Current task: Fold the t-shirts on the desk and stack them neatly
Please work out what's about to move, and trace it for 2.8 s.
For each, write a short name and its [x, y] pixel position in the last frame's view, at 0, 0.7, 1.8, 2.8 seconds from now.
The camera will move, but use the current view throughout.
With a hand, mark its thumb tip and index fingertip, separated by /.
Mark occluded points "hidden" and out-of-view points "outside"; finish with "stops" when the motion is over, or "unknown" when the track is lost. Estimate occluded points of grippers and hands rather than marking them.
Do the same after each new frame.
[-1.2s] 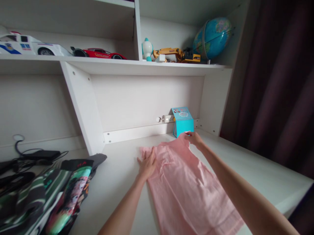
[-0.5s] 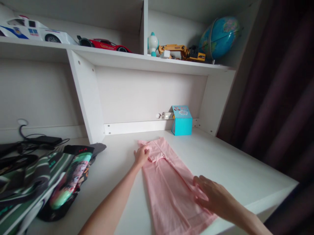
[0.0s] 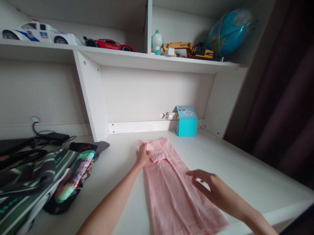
pink t-shirt with black lettering: [176, 185] [169, 182] [177, 191] [174, 168]
left hand: [148, 152]/[148, 144] [170, 152]/[164, 144] [159, 208]/[162, 211] [154, 200]/[150, 171]
right hand: [192, 186]/[184, 181] [185, 193]/[179, 176] unknown

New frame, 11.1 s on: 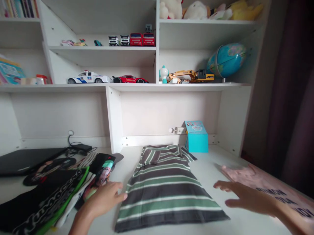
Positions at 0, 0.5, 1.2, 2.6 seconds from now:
left hand: [127, 193]/[124, 195] [155, 174]/[153, 167] [131, 164]/[126, 162] [145, 163]/[141, 159]
right hand: [224, 197]/[215, 188] [177, 188]/[176, 177] unknown

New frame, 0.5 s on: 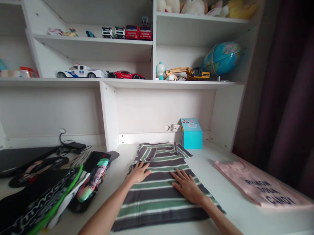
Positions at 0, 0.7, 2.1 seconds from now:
left hand: [152, 171]/[149, 164] [127, 161]/[122, 159] [141, 160]/[137, 156]

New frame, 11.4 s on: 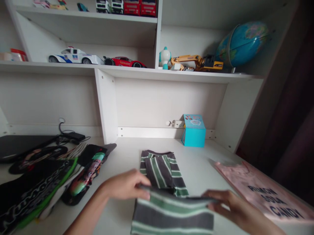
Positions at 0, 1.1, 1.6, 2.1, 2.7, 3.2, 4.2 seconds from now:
green and gray striped t-shirt: [167, 196] [160, 169] [171, 152] [168, 168] [174, 188] [178, 184] [206, 191]
left hand: [148, 199]/[143, 203] [147, 147]/[146, 147] [148, 158]/[153, 154] [176, 186]/[177, 175] [167, 179]/[167, 169] [165, 171]/[168, 163] [186, 178]/[182, 166]
right hand: [210, 208]/[205, 208] [172, 146]/[173, 146] [195, 165]/[193, 162] [184, 171]/[178, 166] [174, 190]/[166, 176] [183, 190]/[188, 177] [223, 182]/[215, 171]

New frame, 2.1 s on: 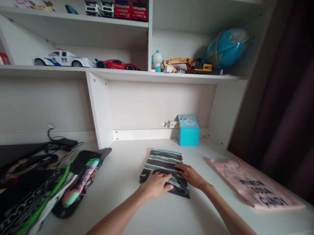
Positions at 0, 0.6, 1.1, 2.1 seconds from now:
green and gray striped t-shirt: [165, 170] [171, 189] [176, 185] [202, 189]
left hand: [174, 188]/[174, 176] [164, 181]/[165, 171] [162, 173]/[165, 164] [182, 178]/[178, 166]
right hand: [180, 171]/[175, 167] [171, 191]/[163, 178] [180, 190]/[185, 177] [218, 179]/[210, 169]

